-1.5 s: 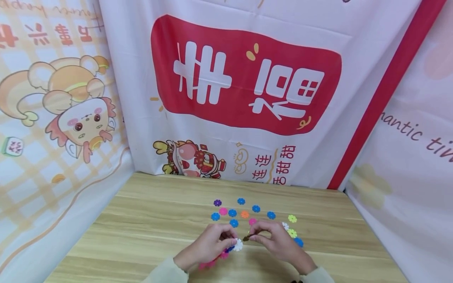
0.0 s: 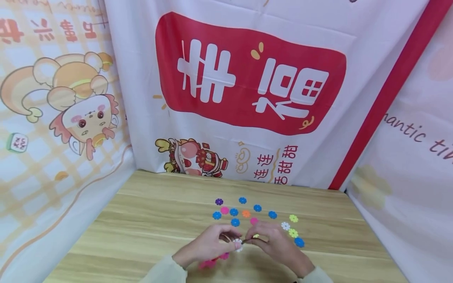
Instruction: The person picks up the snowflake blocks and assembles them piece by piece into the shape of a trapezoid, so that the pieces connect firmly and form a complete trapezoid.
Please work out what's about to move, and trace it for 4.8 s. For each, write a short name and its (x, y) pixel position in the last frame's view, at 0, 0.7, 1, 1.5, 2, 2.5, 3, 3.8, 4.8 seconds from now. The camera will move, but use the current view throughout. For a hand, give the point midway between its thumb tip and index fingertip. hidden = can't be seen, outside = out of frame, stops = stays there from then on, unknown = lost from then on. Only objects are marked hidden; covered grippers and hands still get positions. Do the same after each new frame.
multicolored snowflake block chain: (224, 255) (221, 260) (221, 259) (220, 259) (220, 258) (219, 254) (223, 252) (233, 242) (235, 244)
left hand: (239, 239) (242, 247) (242, 244) (242, 243) (242, 241) (242, 242) (244, 241) (246, 240) (251, 244)
right hand: (243, 241) (251, 237) (252, 232) (249, 234) (255, 236) (254, 237) (253, 237) (249, 237) (253, 239)

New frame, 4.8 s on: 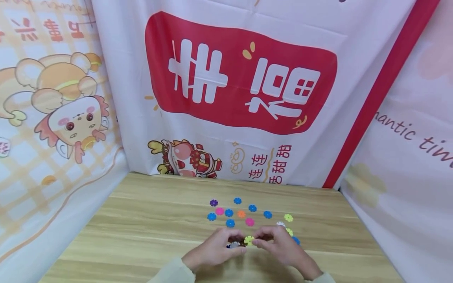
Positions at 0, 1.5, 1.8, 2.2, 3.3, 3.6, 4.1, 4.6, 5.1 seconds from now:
multicolored snowflake block chain: (229, 246) (228, 245) (228, 245) (229, 242) (229, 242) (229, 243) (230, 244) (226, 249) (220, 240)
brown snowflake block: hidden (277, 235) (276, 239) (270, 236) (256, 236) (255, 236) (255, 239) (251, 241) (249, 243)
left hand: (245, 245) (241, 244) (242, 244) (242, 243) (241, 243) (242, 244) (241, 248) (234, 235) (228, 266)
right hand: (248, 241) (271, 236) (272, 239) (268, 234) (256, 236) (255, 237) (253, 238) (248, 241) (246, 245)

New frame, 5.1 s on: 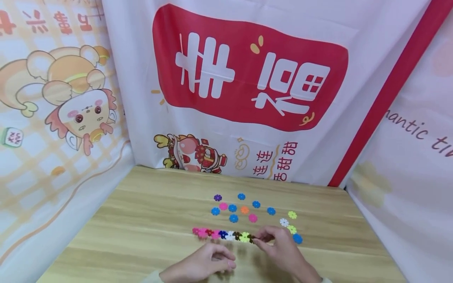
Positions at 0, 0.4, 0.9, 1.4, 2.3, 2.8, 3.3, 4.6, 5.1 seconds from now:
multicolored snowflake block chain: (224, 234) (214, 233) (211, 230) (209, 224) (210, 217) stops
brown snowflake block: (237, 236) (227, 239) (220, 236) (219, 231) (219, 225) (218, 222) stops
yellow snowflake block: (245, 237) (233, 240) (226, 237) (225, 232) (225, 227) (224, 224) stops
brown snowflake block: (252, 239) (237, 247) (232, 243) (232, 240) (232, 235) (231, 231) stops
blue snowflake block: (297, 238) (297, 238) (297, 238) (297, 238) (290, 238) (258, 229) (242, 227) (236, 229) (236, 231)
left hand: (231, 260) (232, 244) (229, 240) (226, 236) (227, 231) (226, 227) stops
right hand: (249, 241) (235, 249) (240, 246) (290, 232) (286, 236) (256, 229) (240, 227) (234, 231) (234, 233)

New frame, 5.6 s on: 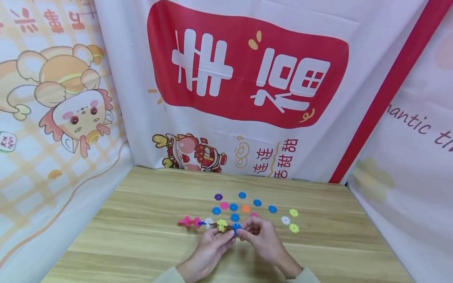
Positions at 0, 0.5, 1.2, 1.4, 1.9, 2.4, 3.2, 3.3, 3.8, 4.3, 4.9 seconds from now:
yellow snowflake block: (222, 225) (219, 226) (218, 227) (217, 227) (219, 229) (220, 231) (222, 233) stops
brown snowflake block: (229, 228) (226, 230) (224, 231) (225, 231) (225, 233) (227, 234) (229, 237) stops
blue snowflake block: (236, 229) (233, 232) (231, 233) (232, 233) (232, 235) (234, 238) (235, 241) (236, 242) (235, 243) stops
yellow snowflake block: (294, 228) (294, 228) (294, 228) (292, 228) (293, 233) (279, 234) (238, 227) (235, 227) (232, 230) (230, 232) (230, 235)
left hand: (230, 229) (229, 230) (227, 231) (227, 231) (228, 233) (229, 236) (229, 239) stops
right hand: (235, 231) (256, 231) (292, 227) (290, 227) (291, 234) (277, 232) (236, 223) (233, 223) (230, 228) (228, 230) (228, 234)

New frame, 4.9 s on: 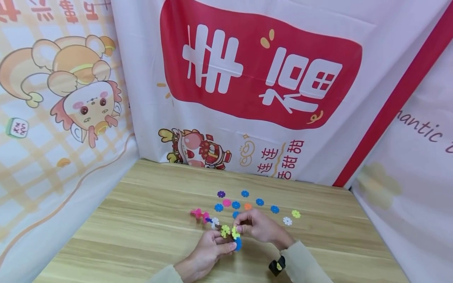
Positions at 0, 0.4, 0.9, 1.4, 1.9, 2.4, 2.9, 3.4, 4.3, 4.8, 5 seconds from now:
multicolored snowflake block chain: (214, 222) (215, 224) (219, 226) (216, 223) (231, 226) (231, 236) (242, 232) (243, 238) (250, 237) stops
brown snowflake block: (219, 228) (220, 228) (225, 231) hidden hidden hidden (237, 232) (237, 237) (243, 235) stops
yellow snowflake block: (225, 231) (225, 231) (231, 234) hidden hidden hidden (230, 230) (229, 234) (236, 230) stops
blue snowflake block: (238, 244) (237, 245) (241, 246) (237, 246) (228, 244) (220, 237) (214, 227) (214, 227) (221, 223) stops
yellow snowflake block: (235, 233) (235, 234) (238, 237) (235, 235) (230, 237) (228, 235) (223, 223) (223, 225) (230, 222) stops
white snowflake block: (287, 221) (287, 221) (287, 221) (287, 221) (287, 221) (287, 221) (287, 222) (288, 222) (254, 213) (242, 219) (239, 220)
left hand: (232, 239) (232, 239) (223, 241) (229, 238) (231, 237) (229, 234) (222, 224) (220, 225) (228, 220) stops
right hand: (231, 231) (231, 232) (235, 233) (231, 232) (228, 233) (229, 234) (278, 215) (283, 222) (252, 213) (239, 217) (237, 217)

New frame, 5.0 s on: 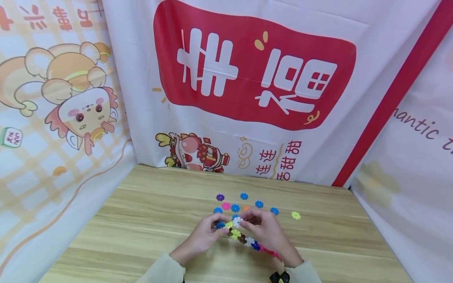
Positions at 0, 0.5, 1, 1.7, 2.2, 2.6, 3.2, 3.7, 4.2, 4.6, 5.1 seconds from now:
yellow snowflake block: (236, 234) (237, 235) (237, 236) (231, 242) stops
blue snowflake block: (221, 226) (221, 228) (222, 234) hidden hidden (217, 241) stops
yellow snowflake block: (230, 226) (230, 227) (229, 229) (226, 233) (224, 237) stops
white snowflake block: (238, 222) (235, 225) (233, 226) (230, 232) stops
yellow snowflake block: (296, 215) (296, 215) (296, 215) (296, 215) (296, 215) (294, 215) (288, 218) (263, 216) (244, 220) (238, 223) (237, 226)
right hand: (236, 220) (232, 222) (232, 223) (249, 219) (290, 211) (291, 214) (285, 218) (261, 217) (242, 222) (237, 223) (235, 226)

